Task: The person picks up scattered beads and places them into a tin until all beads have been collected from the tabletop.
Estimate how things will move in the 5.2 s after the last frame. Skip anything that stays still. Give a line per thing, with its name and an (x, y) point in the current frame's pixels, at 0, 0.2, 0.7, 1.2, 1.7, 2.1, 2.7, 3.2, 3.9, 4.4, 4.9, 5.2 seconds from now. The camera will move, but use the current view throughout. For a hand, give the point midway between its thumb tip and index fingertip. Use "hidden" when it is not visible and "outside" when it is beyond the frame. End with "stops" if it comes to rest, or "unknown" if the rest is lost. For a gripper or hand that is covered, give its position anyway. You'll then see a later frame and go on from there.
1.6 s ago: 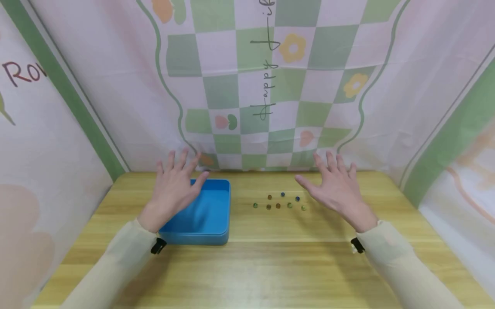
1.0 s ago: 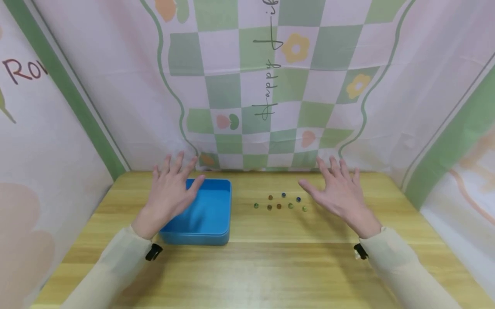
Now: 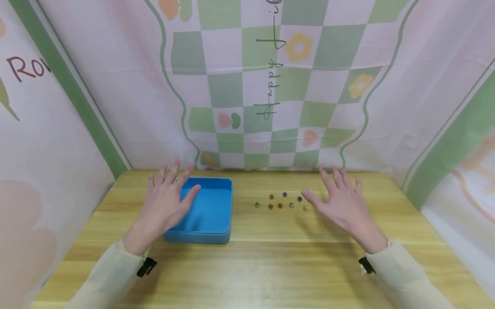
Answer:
left hand: (206, 175) (205, 178) (200, 185) (193, 194) (185, 208) (182, 216) stops
right hand: (323, 179) (324, 181) (325, 186) (327, 189) (326, 192) (321, 195) (316, 198) (318, 201) (319, 203) (319, 206) stops

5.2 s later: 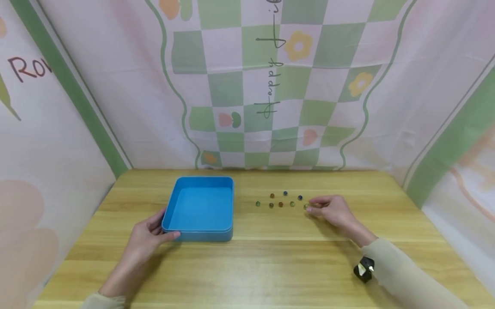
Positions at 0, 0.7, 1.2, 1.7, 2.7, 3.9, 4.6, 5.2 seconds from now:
green glass bead: (306, 207) (306, 207) (305, 207) (306, 206) (297, 201) (261, 191) (239, 190) (221, 187)
right hand: (318, 206) (316, 207) (316, 207) (316, 207) (307, 202) (271, 192) (249, 190) (230, 189)

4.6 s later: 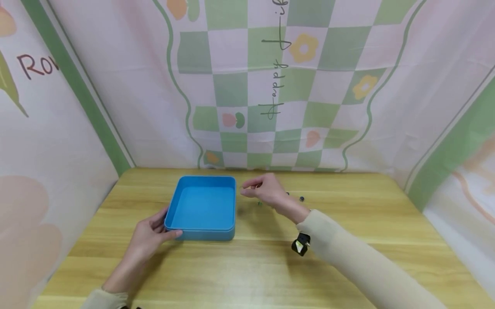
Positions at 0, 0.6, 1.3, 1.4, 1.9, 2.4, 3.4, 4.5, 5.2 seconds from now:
green glass bead: (242, 190) (224, 187) (209, 187) (208, 188) (203, 191) (199, 194) (196, 195) (185, 218) (185, 218)
right hand: (252, 191) (233, 189) (219, 188) (218, 189) (212, 192) (209, 194) (206, 196) (217, 186) (286, 182)

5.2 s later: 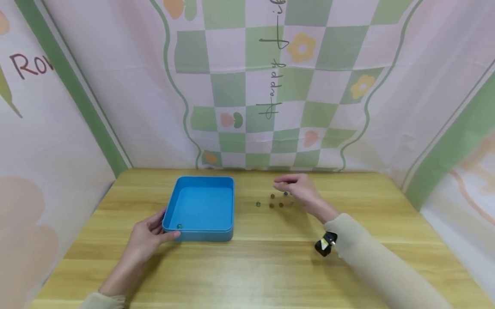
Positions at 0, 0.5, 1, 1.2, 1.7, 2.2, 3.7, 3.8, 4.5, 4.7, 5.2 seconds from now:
dark blue glass bead: (300, 199) (300, 199) (300, 199) (300, 199) (300, 198) (300, 198) (269, 186) (266, 186) (244, 185) (238, 185) (223, 186)
right hand: (285, 182) (305, 190) (309, 195) (310, 196) (309, 199) (309, 198) (278, 187) (274, 187) (254, 186) (247, 186) (231, 189)

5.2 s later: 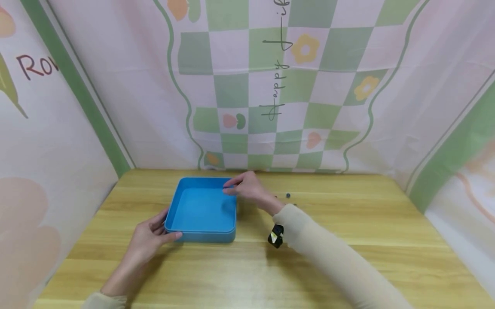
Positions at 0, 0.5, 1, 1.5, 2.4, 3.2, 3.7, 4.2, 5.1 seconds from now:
dark blue glass bead: (226, 187) (217, 189) (213, 189) (208, 216) (208, 216) hidden hidden hidden hidden
right hand: (234, 190) (226, 191) (223, 191) (223, 190) (263, 185) (290, 197) (299, 202) (303, 205) (304, 206)

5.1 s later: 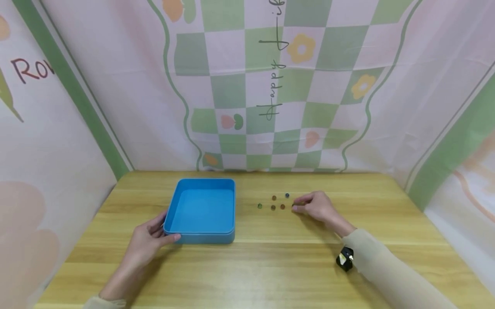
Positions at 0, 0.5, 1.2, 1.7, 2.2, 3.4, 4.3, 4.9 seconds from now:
green glass bead: (294, 205) (294, 206) (293, 201) (289, 198) (273, 193) (239, 192) (211, 191) (202, 193)
right hand: (303, 206) (304, 206) (303, 202) (298, 199) (282, 194) (249, 193) (220, 194) (211, 195)

